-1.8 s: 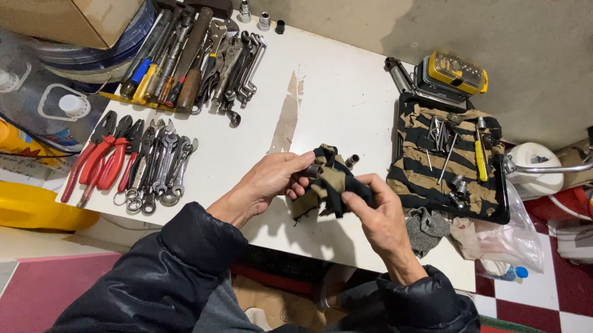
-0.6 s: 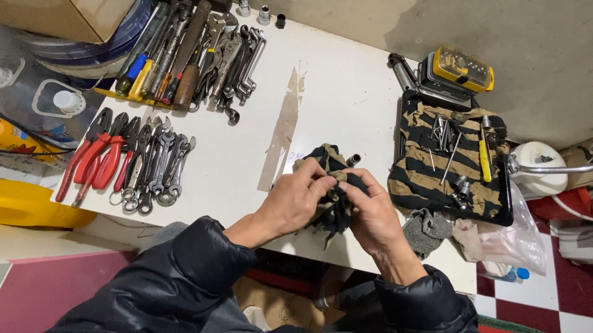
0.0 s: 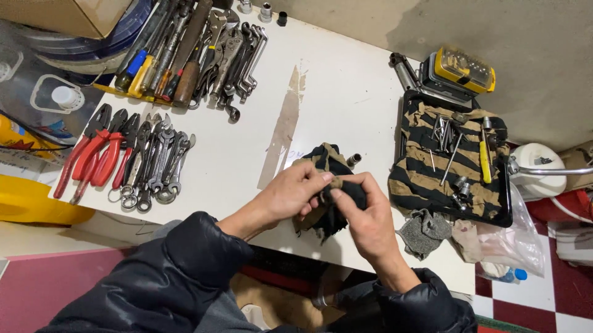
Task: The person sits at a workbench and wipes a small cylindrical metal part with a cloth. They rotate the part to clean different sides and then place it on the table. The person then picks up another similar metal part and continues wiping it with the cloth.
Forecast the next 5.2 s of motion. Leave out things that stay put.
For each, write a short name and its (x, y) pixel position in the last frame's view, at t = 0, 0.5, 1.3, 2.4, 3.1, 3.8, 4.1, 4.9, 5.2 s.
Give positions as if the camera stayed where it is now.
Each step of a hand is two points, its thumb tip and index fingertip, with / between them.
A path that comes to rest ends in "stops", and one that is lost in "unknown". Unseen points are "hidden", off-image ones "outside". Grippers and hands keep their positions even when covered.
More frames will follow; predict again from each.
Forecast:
black and tan striped cloth: (332, 190) (334, 188) (335, 188) (333, 192) (335, 204) (333, 208) (327, 207) (319, 207) (322, 205)
dark grey metal socket: (327, 191) (327, 172) (320, 167) (330, 195) hidden hidden hidden (326, 190) hidden
left hand: (328, 174)/(318, 189) (323, 164)/(320, 171) (320, 162)/(319, 154) (329, 183)/(325, 187) (336, 186)/(332, 183) (334, 183)/(330, 183) (329, 181)/(324, 187) (325, 176)/(322, 184) (328, 178)/(324, 190)
right hand: (331, 194)/(333, 186) (353, 181)/(354, 172) (351, 181)/(355, 167) (338, 191)/(341, 181) (346, 193)/(346, 184) (340, 191)/(342, 182) (336, 196)/(338, 189) (332, 204)/(335, 190) (331, 203)/(334, 190)

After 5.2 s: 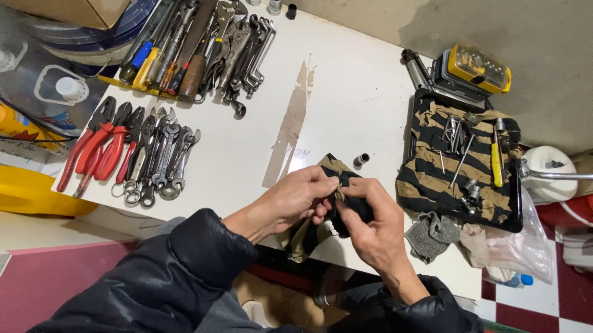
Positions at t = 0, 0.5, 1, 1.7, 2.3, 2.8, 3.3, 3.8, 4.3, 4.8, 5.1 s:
left hand: (335, 178)/(330, 189) (346, 195)/(339, 191) (338, 182)/(334, 187) (335, 179)/(329, 189) (337, 182)/(332, 189) (335, 180)/(329, 185) (347, 197)/(337, 193) (334, 178)/(330, 183) (330, 175)/(326, 183) (345, 193)/(339, 194) (345, 184)/(345, 177)
right hand: (337, 203)/(341, 190) (356, 188)/(358, 191) (341, 201)/(346, 191) (338, 204)/(343, 193) (348, 204)/(351, 190) (347, 201)/(351, 192) (356, 189)/(357, 190) (341, 198)/(347, 191) (340, 199)/(344, 188) (356, 190)/(357, 193) (360, 187)/(363, 189)

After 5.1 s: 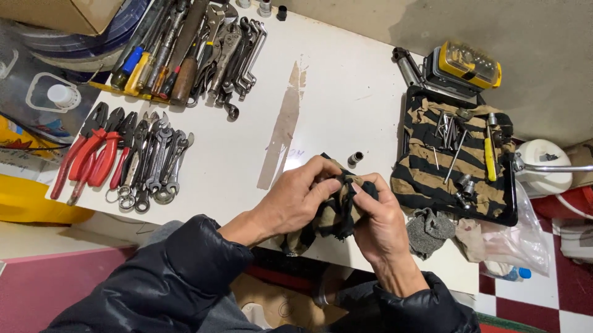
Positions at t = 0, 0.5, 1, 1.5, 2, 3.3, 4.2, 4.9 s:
black and tan striped cloth: (332, 205) (324, 206) (327, 201) (334, 198) (330, 202) (330, 193) stops
dark grey metal socket: hidden (332, 170) (335, 179) (340, 196) (334, 195) (329, 195) (333, 200) hidden
left hand: (338, 183)/(338, 176) (333, 171)/(332, 163) (331, 169)/(332, 172) (336, 185)/(336, 189) (332, 179)/(329, 190) (331, 176)/(332, 192) (334, 185)/(336, 204) (333, 179)/(333, 195)
right hand: (354, 185)/(357, 187) (351, 189)/(353, 184) (334, 200)/(336, 184) (359, 180)/(360, 173) (339, 191)/(336, 183) (337, 197)/(335, 187) (346, 187)/(343, 180) (338, 194)/(335, 170)

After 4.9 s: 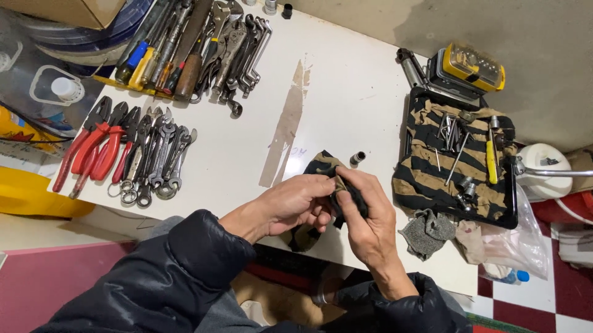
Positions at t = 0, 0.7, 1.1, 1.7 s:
left hand: (334, 178)/(334, 194) (331, 177)/(331, 191) (336, 179)/(338, 197) (337, 190)/(344, 209)
right hand: (340, 193)/(337, 169) (339, 195)/(337, 167) (361, 179)/(352, 167) (352, 189)/(343, 178)

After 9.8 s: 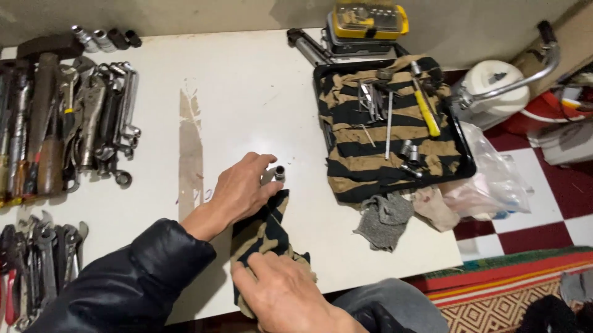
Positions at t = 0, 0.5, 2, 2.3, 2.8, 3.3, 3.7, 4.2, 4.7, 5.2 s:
black and tan striped cloth: (265, 242) (270, 242) (218, 251) (213, 254) (225, 250) (189, 268) (221, 245) (193, 263) (214, 233) (204, 247)
shiny steel socket: (279, 174) (265, 171) hidden hidden hidden hidden hidden hidden (170, 243) (165, 263)
left hand: (276, 185)/(272, 161) (272, 178)/(263, 170) (192, 246)/(192, 231) (184, 232)/(190, 234) (199, 248)/(195, 235) (175, 219)/(187, 228) (205, 225)/(217, 227) (192, 214)/(208, 219) (180, 210)/(203, 217) (190, 218)/(200, 235)
right hand: (263, 301)/(238, 266) (247, 293)/(237, 278) (208, 213)/(201, 210) (205, 223)/(202, 208) (216, 204)/(219, 213) (183, 244)/(164, 220) (208, 202)/(205, 197) (187, 243)/(175, 215) (223, 196)/(210, 194) (210, 205)/(197, 198)

